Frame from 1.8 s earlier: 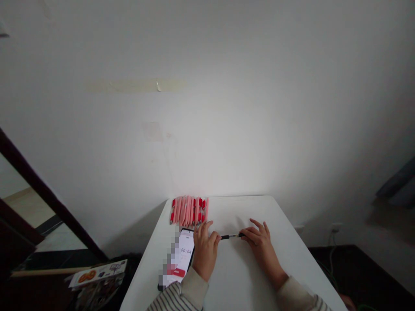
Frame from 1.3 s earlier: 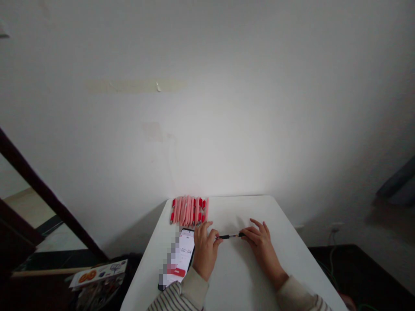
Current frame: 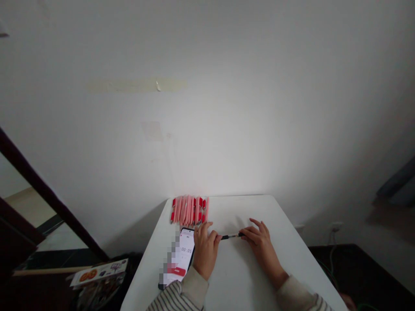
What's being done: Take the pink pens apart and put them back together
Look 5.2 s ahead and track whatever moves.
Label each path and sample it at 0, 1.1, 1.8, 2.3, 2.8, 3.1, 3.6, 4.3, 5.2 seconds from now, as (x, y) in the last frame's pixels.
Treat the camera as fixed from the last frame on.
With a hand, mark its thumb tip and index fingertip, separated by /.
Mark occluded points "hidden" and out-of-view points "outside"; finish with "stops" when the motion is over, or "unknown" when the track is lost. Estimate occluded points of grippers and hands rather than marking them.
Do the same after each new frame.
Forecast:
black pen grip section: (224, 238) (224, 237) (225, 237) (223, 236) (224, 238) (223, 238) (223, 237) (218, 234) (210, 231)
clear pen barrel with black end: (233, 236) (233, 236) (233, 236) (233, 236) (233, 236) (233, 236) (234, 235) (236, 232) (238, 228)
black ink refill: hidden hidden hidden hidden hidden hidden hidden (225, 233) (212, 223)
left hand: (219, 236)/(218, 238) (219, 237)/(219, 236) (219, 237)/(220, 238) (220, 241)/(221, 235) (218, 236)/(220, 238) (221, 241)/(222, 233) (220, 238)/(222, 236) (215, 235)/(218, 234) (210, 232)/(208, 232)
right hand: (244, 236)/(238, 233) (243, 236)/(238, 233) (244, 236)/(238, 232) (244, 235)/(238, 232) (244, 236)/(238, 233) (244, 236)/(238, 233) (244, 236)/(239, 232) (245, 234)/(241, 230) (247, 231)/(245, 228)

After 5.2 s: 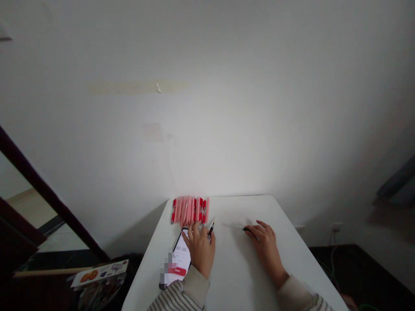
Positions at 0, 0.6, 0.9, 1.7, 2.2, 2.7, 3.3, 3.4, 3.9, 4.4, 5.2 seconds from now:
clear pen barrel with black end: (238, 228) (238, 228) (238, 228) (233, 231) (233, 231) (233, 231) (232, 233) (233, 232) (227, 229) stops
left hand: (210, 233)/(209, 232) (214, 235)/(210, 233) (214, 234)/(210, 232) (229, 232)/(230, 231) (229, 233)/(230, 231) (228, 233)/(230, 231) (229, 234)/(230, 232) (228, 234)/(230, 232) (224, 231)/(225, 230) (226, 234)/(226, 234) (227, 234)/(226, 235)

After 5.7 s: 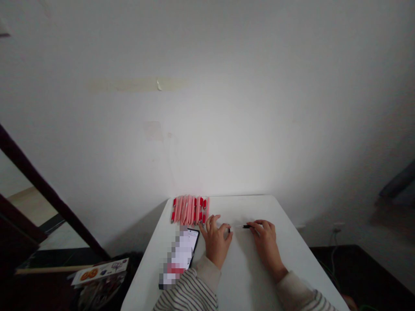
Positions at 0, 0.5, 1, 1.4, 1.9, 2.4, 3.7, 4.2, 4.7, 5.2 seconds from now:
left hand: (230, 232)/(230, 228) (234, 234)/(234, 231) (234, 234)/(235, 233) (234, 234)/(235, 233) (234, 234)/(235, 233) (232, 232)/(233, 232) (232, 232)/(232, 231) (226, 232)/(226, 228) (217, 234)/(216, 228) (213, 233)/(209, 226)

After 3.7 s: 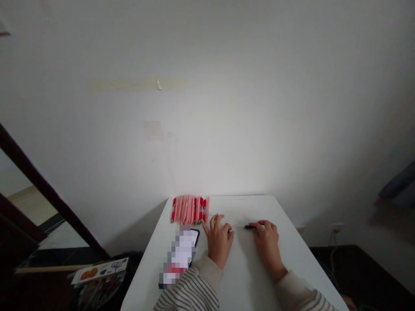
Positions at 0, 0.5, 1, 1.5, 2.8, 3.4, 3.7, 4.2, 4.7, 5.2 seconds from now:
black pen grip section: hidden hidden (215, 231) (211, 230) (227, 233) (225, 230) (223, 230) (216, 228) (214, 225) (213, 225)
black pen cap: (249, 226) (249, 223) (241, 221) stops
black ink refill: hidden hidden (214, 222) (212, 222) (234, 232) (236, 229) (238, 227) (238, 224) stops
left hand: (232, 232)/(232, 230) (225, 231)/(226, 228) (216, 234)/(215, 227) (213, 232)/(209, 226) (226, 234)/(229, 231) (224, 232)/(226, 230) (222, 230)/(224, 228) (215, 228)/(215, 227) (214, 225)/(212, 224) (213, 226)/(210, 223)
right hand: (256, 228)/(250, 224) (252, 228)/(248, 222) (244, 226)/(241, 219) (245, 227)/(242, 218) (243, 231)/(239, 227) (248, 228)/(245, 226) (251, 225)/(248, 225) stops

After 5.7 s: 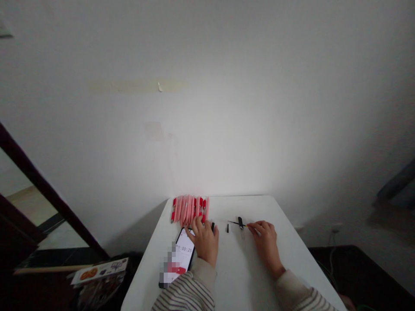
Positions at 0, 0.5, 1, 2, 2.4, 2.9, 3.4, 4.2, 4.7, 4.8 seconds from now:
black ink refill: (237, 224) (235, 228) (235, 228) (235, 226) (235, 226) (234, 226) (233, 230) (222, 226) stops
left hand: (214, 227)/(211, 224) (224, 229)/(224, 226) (220, 227)/(221, 228) (217, 229)/(216, 230) (217, 229)/(216, 229) (220, 229)/(220, 227) (224, 232)/(225, 231) (219, 234)/(219, 234) stops

